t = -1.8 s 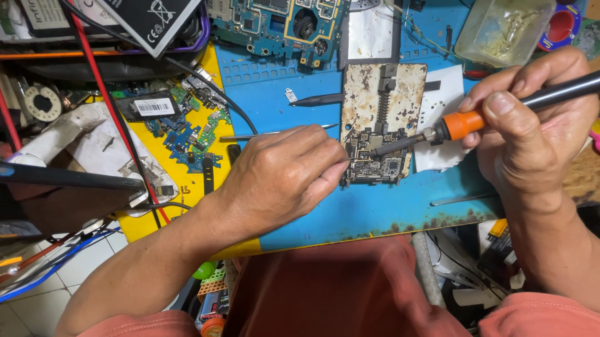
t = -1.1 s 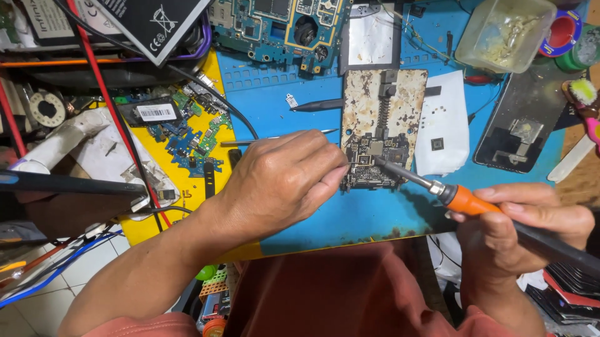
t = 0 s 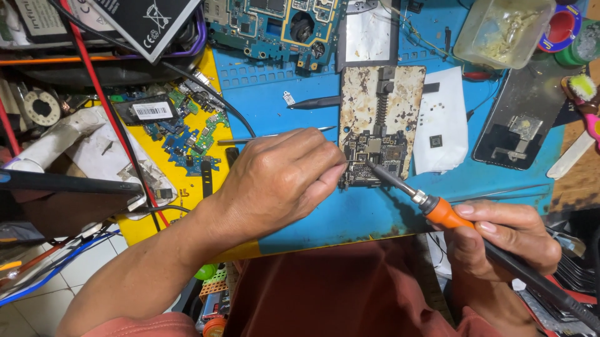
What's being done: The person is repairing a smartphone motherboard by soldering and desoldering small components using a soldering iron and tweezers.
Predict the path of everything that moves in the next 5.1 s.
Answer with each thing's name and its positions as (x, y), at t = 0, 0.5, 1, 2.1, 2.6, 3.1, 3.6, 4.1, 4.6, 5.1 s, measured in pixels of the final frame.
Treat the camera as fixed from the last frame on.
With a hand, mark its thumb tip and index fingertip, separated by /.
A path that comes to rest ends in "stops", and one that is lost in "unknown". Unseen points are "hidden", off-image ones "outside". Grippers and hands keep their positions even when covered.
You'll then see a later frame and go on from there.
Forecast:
right hand: (465, 229)/(478, 226) (468, 228)/(482, 227) (470, 226)/(495, 231) (472, 222)/(497, 226) (472, 221)/(500, 224) stops

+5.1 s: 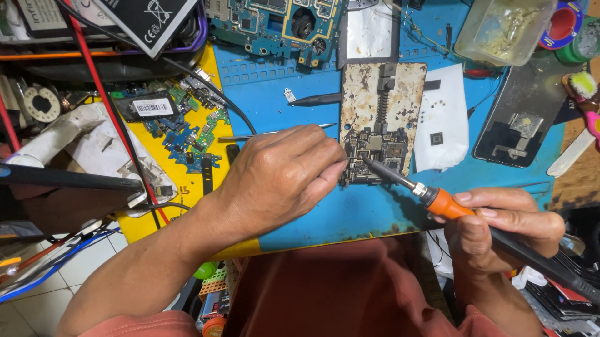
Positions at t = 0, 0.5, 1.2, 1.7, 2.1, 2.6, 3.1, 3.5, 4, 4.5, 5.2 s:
soldering iron with orange and black handle: (451, 206) (469, 203) (459, 202) (455, 199) (454, 199) (453, 199) (479, 200) outside outside outside outside
fine-tipped tweezers: (352, 158) (351, 159) (351, 160) (350, 159) (351, 159) (350, 159) (349, 159) (321, 174) (325, 168) stops
left hand: (340, 157)/(326, 165) (341, 157)/(326, 165) (340, 157)/(327, 165) (340, 155)/(326, 165) (340, 157)/(326, 165) (340, 156)/(325, 165) (340, 157)/(328, 165) (345, 162)/(339, 166) (348, 162)/(345, 161) (348, 159)/(345, 162) (349, 159)/(341, 164)
right hand: (471, 216)/(498, 217) (492, 218)/(494, 210) (477, 211)/(516, 219) (472, 208)/(509, 218) (471, 207)/(509, 219) (470, 211)/(505, 224) (506, 216)/(537, 221) outside outside outside outside

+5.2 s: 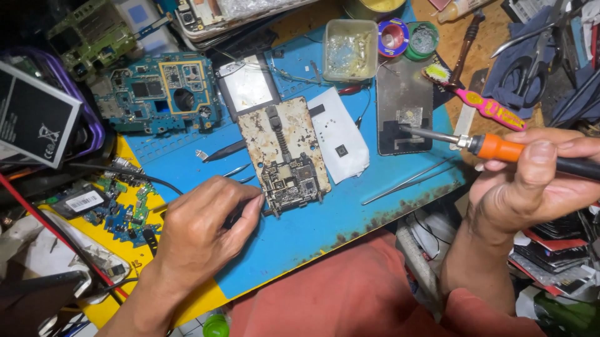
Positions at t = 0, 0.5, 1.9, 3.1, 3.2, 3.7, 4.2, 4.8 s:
soldering iron with orange and black handle: (503, 149) (371, 176) (369, 177) (363, 173) (362, 174) (365, 173) (365, 174) (383, 174)
fine-tipped tweezers: (240, 210) (261, 194) stops
right hand: (544, 141)/(556, 144) (387, 162)/(418, 162) (387, 161)/(416, 167) (378, 157)/(408, 155) (377, 159)/(407, 156) (380, 155)/(409, 153) (380, 156)/(411, 156) (402, 160)/(426, 160)

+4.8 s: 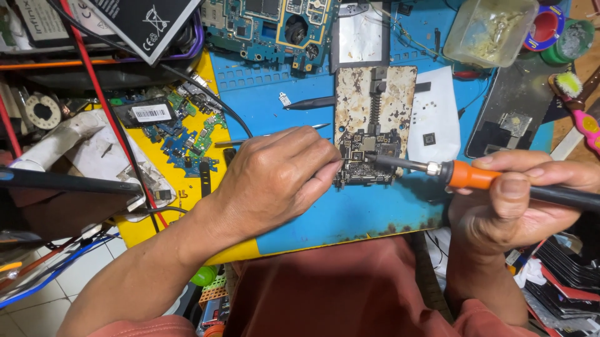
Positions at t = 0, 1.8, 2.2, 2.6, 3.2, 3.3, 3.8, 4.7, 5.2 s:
soldering iron with orange and black handle: (473, 177) outside outside outside (479, 159) (472, 162) (461, 159) stops
fine-tipped tweezers: (344, 160) (286, 163) (320, 172) (323, 171) (349, 162) stops
left hand: (336, 157)/(327, 164) (312, 167)/(316, 151) (344, 169)/(343, 168) (346, 165)/(344, 163) (342, 163)/(336, 162) (342, 162)/(336, 163) (342, 160)/(333, 163) (341, 164)/(331, 165) (340, 164)/(327, 166)
right hand: (508, 169)/(534, 176) outside outside outside (516, 146)/(553, 143) (506, 149)/(543, 146) (492, 144)/(526, 141) (495, 139)/(529, 142) (492, 138)/(529, 137)

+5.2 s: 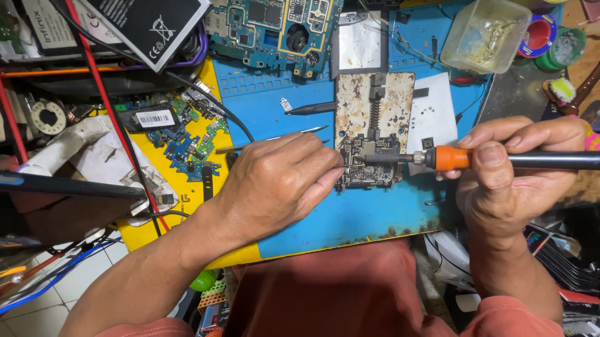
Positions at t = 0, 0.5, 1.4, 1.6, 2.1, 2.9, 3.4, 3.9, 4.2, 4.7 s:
soldering iron with orange and black handle: (457, 158) (457, 157) (457, 155) (458, 154) (471, 129) (449, 128) stops
right hand: (488, 142)/(524, 140) (487, 138)/(525, 142) (486, 135)/(521, 138) (487, 133)/(521, 136) (513, 101)/(549, 93) (475, 92)/(513, 86) stops

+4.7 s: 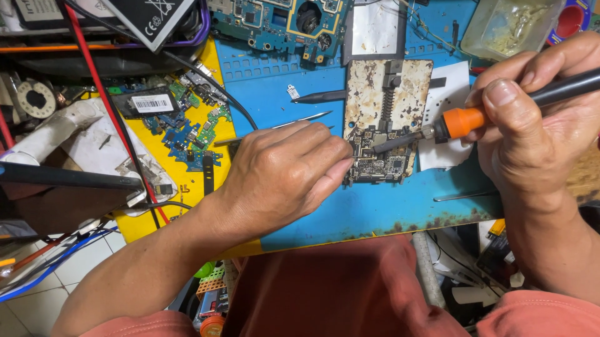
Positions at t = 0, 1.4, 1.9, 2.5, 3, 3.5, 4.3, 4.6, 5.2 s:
soldering iron with orange and black handle: (467, 120) (469, 124) (469, 127) (469, 132) (474, 129) stops
right hand: (502, 80)/(540, 76) (505, 86)/(541, 83) (505, 89)/(541, 88) (504, 97)/(543, 100) (509, 92)/(546, 92) (505, 88)/(542, 84) (505, 85)/(540, 83) (502, 83)/(538, 83) (504, 90)/(539, 87)

